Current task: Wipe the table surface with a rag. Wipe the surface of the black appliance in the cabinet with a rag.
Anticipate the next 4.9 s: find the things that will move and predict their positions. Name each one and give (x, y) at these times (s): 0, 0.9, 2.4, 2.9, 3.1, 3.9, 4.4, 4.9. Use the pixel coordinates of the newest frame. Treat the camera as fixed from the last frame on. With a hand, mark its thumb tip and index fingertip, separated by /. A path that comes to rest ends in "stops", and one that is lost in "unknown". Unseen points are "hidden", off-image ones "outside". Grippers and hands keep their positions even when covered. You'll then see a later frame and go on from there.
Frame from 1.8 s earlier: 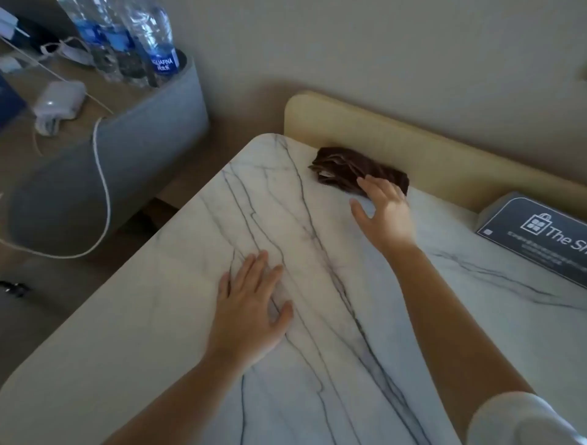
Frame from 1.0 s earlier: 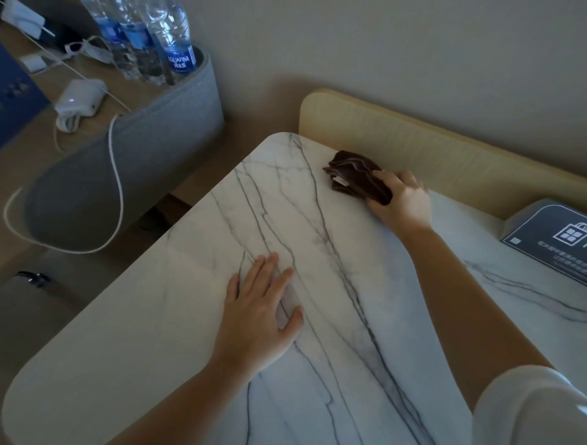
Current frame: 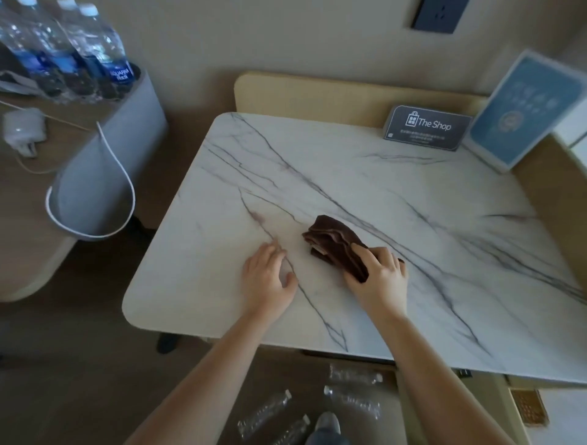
brown folded rag: (341, 248) (326, 281) outside outside outside (363, 369) (404, 365) (401, 361)
left hand: (290, 275)/(283, 253) (284, 304)/(279, 278) outside/(330, 429) outside outside/(352, 421) (339, 357)/(333, 341) (364, 354)/(363, 337) (360, 354)/(358, 335)
right hand: (348, 276)/(355, 249) (313, 287)/(315, 259) outside/(427, 437) outside outside/(440, 421) (356, 362)/(367, 350) (403, 355)/(419, 353) (396, 351)/(412, 350)

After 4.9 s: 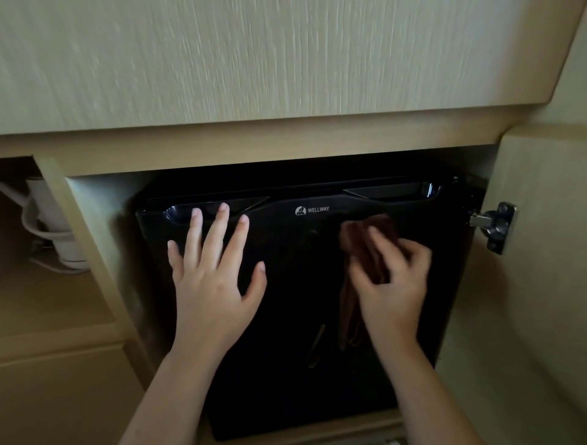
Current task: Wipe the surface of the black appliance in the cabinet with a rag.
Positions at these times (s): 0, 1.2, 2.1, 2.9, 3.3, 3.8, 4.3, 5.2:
brown folded rag: (362, 261) (386, 255) (341, 276) (258, 290) (252, 290) (300, 259) (331, 274) (236, 272)
left hand: (260, 261)/(244, 219) (275, 261)/(262, 218) (227, 275)/(206, 232) (201, 297)/(165, 238) (203, 300)/(168, 241) (179, 289)/(148, 239) (182, 294)/(149, 239) (162, 308)/(138, 253)
right hand: (351, 260)/(372, 226) (383, 243)/(416, 214) (335, 268)/(359, 240) (249, 275)/(271, 247) (261, 262)/(275, 243) (286, 247)/(316, 223) (336, 243)/(360, 222) (227, 260)/(245, 232)

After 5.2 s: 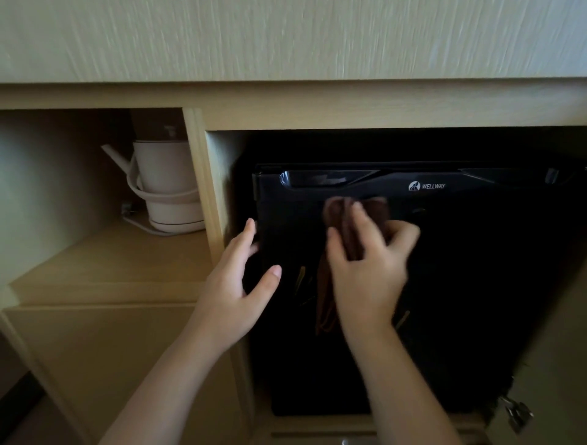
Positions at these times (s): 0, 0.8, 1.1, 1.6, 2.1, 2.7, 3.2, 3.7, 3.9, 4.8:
brown folded rag: (341, 243) (280, 260) (349, 242) (347, 252) (312, 308) (289, 286) (283, 307) (261, 306) (264, 255) (355, 273)
left hand: (278, 268)/(253, 213) (209, 253)/(192, 208) (233, 266)/(203, 209) (256, 280)/(237, 231) (274, 293)/(257, 246) (223, 292)/(218, 243) (226, 284)/(211, 236) (218, 286)/(207, 235) (218, 290)/(207, 237) (274, 279)/(256, 227)
right hand: (332, 231)/(354, 204) (263, 250)/(280, 217) (342, 219)/(369, 195) (332, 241)/(349, 207) (300, 301)/(308, 271) (281, 276)/(290, 247) (275, 304)/(279, 276) (253, 293)/(261, 262) (256, 223)/(277, 193) (352, 254)/(373, 228)

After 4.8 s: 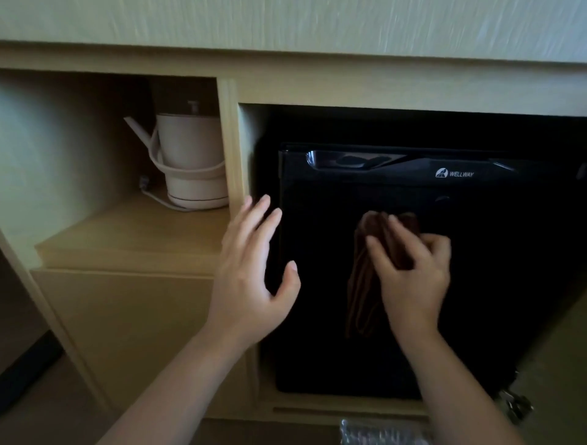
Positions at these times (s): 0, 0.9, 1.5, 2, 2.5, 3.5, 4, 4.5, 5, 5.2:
brown folded rag: (372, 257) (417, 261) (397, 242) (481, 265) (474, 273) (502, 335) (493, 339) (496, 340) (416, 297) (484, 303)
left hand: (296, 255)/(280, 204) (340, 278)/(279, 214) (330, 277)/(282, 213) (392, 261)/(367, 202) (474, 256)/(451, 205) (446, 321)/(440, 268) (357, 306)/(324, 247) (350, 303)/(298, 246) (346, 310)/(294, 245) (346, 309)/(295, 243)
right hand: (371, 238)/(394, 214) (410, 244)/(440, 224) (389, 222)/(417, 197) (486, 244)/(520, 225) (466, 262)/(496, 237) (510, 312)/(542, 297) (512, 311)/(545, 302) (509, 315)/(541, 303) (404, 292)/(429, 257) (487, 277)/(520, 255)

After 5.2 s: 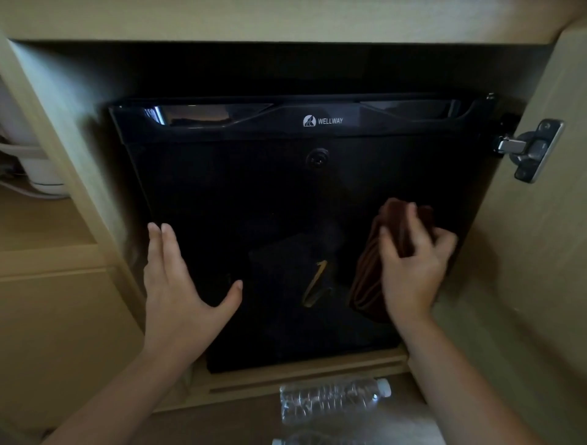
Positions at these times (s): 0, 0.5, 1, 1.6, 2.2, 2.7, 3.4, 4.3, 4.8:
brown folded rag: (381, 255) (280, 250) (238, 247) (358, 264) (356, 267) (224, 286) (209, 340) (190, 372) (181, 345)
left hand: (242, 283)/(169, 219) (230, 291)/(156, 220) (215, 291)/(143, 218) (243, 292)/(170, 221) (237, 295)/(170, 227) (200, 317)/(147, 249) (144, 375)/(115, 287) (118, 379)/(98, 302) (118, 377)/(95, 299)
right hand: (382, 229)/(410, 204) (275, 250)/(284, 202) (224, 256)/(230, 225) (359, 247)/(372, 225) (363, 242)/(379, 226) (209, 295)/(214, 268) (202, 315)/(208, 291) (180, 341)/(184, 319) (172, 315)/(174, 294)

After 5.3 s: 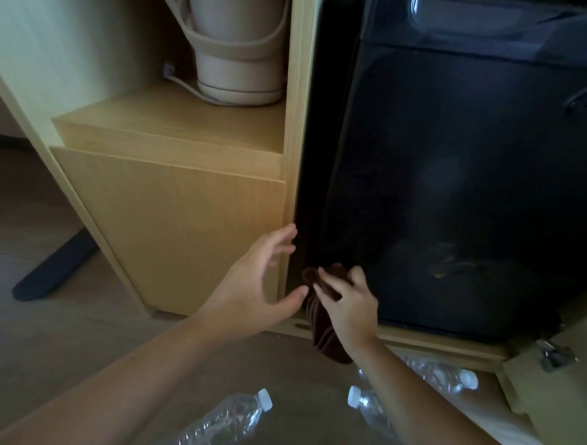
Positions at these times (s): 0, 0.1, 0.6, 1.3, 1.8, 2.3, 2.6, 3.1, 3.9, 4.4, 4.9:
brown folded rag: (323, 310) (324, 315) (373, 299) (449, 286) (428, 282) (479, 298) (373, 289) (391, 278) (549, 316) (518, 310) (512, 321)
left hand: (312, 289)/(300, 219) (320, 292)/(305, 223) (364, 280)/(323, 212) (406, 276)/(342, 202) (404, 284)/(342, 203) (399, 283)/(339, 201) (385, 284)/(333, 202) (381, 279)/(325, 197) (485, 322)/(463, 251) (450, 313)/(435, 247) (458, 315)/(441, 246)
right hand: (315, 283)/(320, 265) (316, 291)/(321, 273) (366, 275)/(372, 256) (449, 254)/(461, 232) (424, 265)/(433, 249) (476, 274)/(489, 255) (369, 264)/(377, 248) (387, 253)/(397, 234) (573, 286)/outside (534, 290)/(564, 280) (559, 301)/(580, 298)

